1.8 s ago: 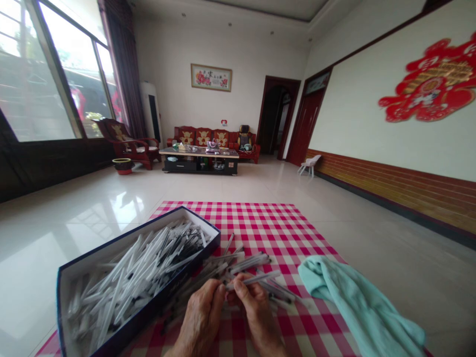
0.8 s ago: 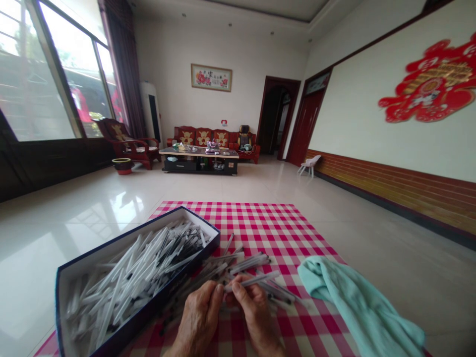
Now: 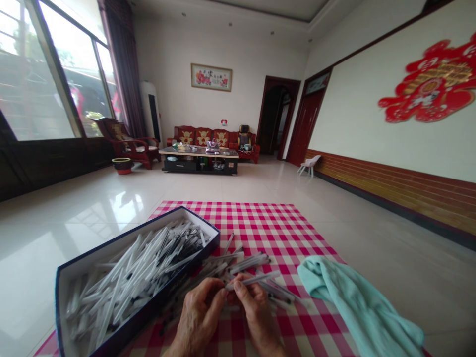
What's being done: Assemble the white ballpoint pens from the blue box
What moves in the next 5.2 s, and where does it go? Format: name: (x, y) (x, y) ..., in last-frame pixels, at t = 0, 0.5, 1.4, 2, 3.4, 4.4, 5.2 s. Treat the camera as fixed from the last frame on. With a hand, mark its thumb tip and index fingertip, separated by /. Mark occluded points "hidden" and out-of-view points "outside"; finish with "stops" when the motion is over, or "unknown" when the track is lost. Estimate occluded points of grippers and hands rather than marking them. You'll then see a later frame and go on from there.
translucent white ballpoint pen: (251, 280) (251, 280) (257, 277) (256, 277) (263, 276) (227, 285) (246, 282)
left hand: (225, 288)/(226, 293) (221, 283)/(218, 306) (222, 286)/(223, 295) (175, 258)/(178, 253) (162, 251)/(162, 252) (227, 290)/(234, 271) (223, 279)/(222, 289)
right hand: (237, 281)/(235, 285) (237, 281)/(234, 283) (245, 276)/(242, 274) (244, 276)/(241, 276) (253, 271)/(249, 268) (221, 311)/(221, 293) (241, 278)/(234, 279)

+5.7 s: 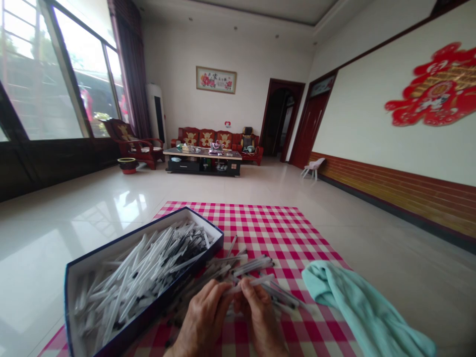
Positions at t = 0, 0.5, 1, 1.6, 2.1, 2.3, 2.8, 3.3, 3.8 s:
left hand: (227, 293)/(233, 291) (231, 289)/(224, 314) (230, 300)/(233, 309) (233, 298)/(235, 294) (235, 290)/(233, 314) (235, 287)/(234, 310) (231, 297)/(232, 310) (237, 298)/(236, 288) (235, 287)/(235, 315)

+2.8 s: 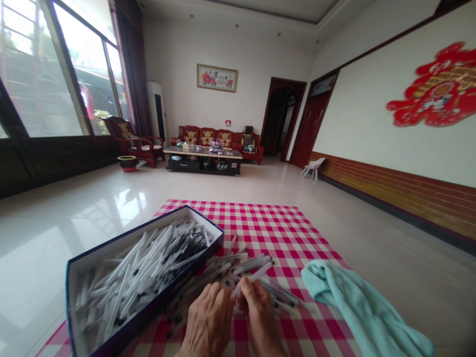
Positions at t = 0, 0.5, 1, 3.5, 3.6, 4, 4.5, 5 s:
translucent white ballpoint pen: (252, 279) (252, 279) (251, 278) (271, 273) (267, 273) (252, 274) (214, 256) hidden
left hand: (231, 295)/(231, 307) (236, 295)/(236, 286) (235, 285)/(235, 312) unknown
right hand: (244, 279)/(244, 296) (247, 277)/(248, 297) (244, 277)/(244, 297) (270, 264)/(266, 267) (270, 264)/(264, 267) (252, 276)/(237, 276) (241, 286)/(231, 280) (252, 281)/(243, 278)

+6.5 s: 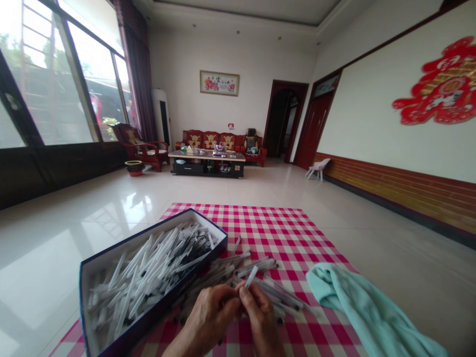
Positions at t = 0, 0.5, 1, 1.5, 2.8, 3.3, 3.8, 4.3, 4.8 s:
translucent white ballpoint pen: (239, 299) (252, 286) (258, 288) (258, 288) (258, 289) (258, 290) (262, 287) stops
left hand: (236, 294)/(237, 312) (236, 296)/(236, 298) (234, 290)/(235, 291) (230, 286)/(230, 300) (229, 284)/(228, 304) (228, 283)/(224, 306) (226, 284)/(228, 285) (180, 260)/(183, 254) (232, 293)/(237, 297)

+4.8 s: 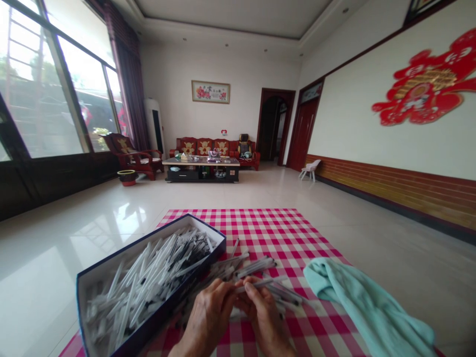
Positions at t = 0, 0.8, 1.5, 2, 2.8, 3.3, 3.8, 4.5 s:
translucent white ballpoint pen: (260, 284) (265, 283) (256, 286) (242, 283) (253, 285) stops
left hand: (233, 292)/(238, 296) (155, 256)/(154, 256) (221, 279)/(227, 282) (236, 285)/(238, 270) (232, 279)/(233, 292) (233, 288)/(236, 295) (232, 296)/(238, 291) (236, 296)/(236, 292)
right hand: (248, 283)/(246, 280) (251, 281)/(249, 278) (240, 288)/(238, 289) (228, 305)/(226, 307) (247, 283)/(242, 279) (246, 283)/(243, 283) (248, 281)/(244, 293) (250, 280)/(244, 290)

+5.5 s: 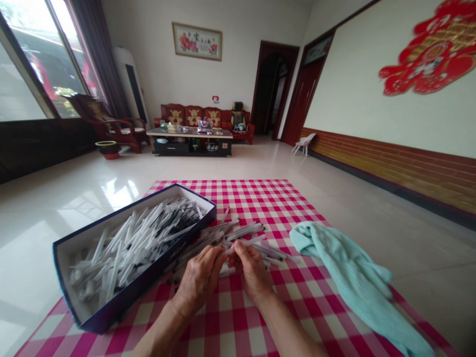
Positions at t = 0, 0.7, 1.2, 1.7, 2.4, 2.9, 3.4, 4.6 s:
translucent white ballpoint pen: (245, 245) (245, 244) (249, 241) (244, 241) (173, 215) hidden hidden hidden
white ballpoint pen with black tip: (205, 280) (205, 280) (205, 280) (205, 280) (205, 280) (205, 280) (215, 273) (219, 266)
left hand: (223, 256)/(228, 258) (229, 259)/(229, 265) (224, 251)/(230, 265) (225, 248)/(229, 261) (169, 224)/(167, 232) (181, 230)/(183, 225) (205, 275)/(207, 282) (225, 251)/(224, 263)
right hand: (238, 241)/(233, 253) (242, 240)/(236, 251) (246, 237)/(240, 247) (235, 245)/(228, 242) (237, 245)/(229, 242) (238, 245)/(230, 245) (247, 241)/(238, 242) (232, 247)/(221, 253)

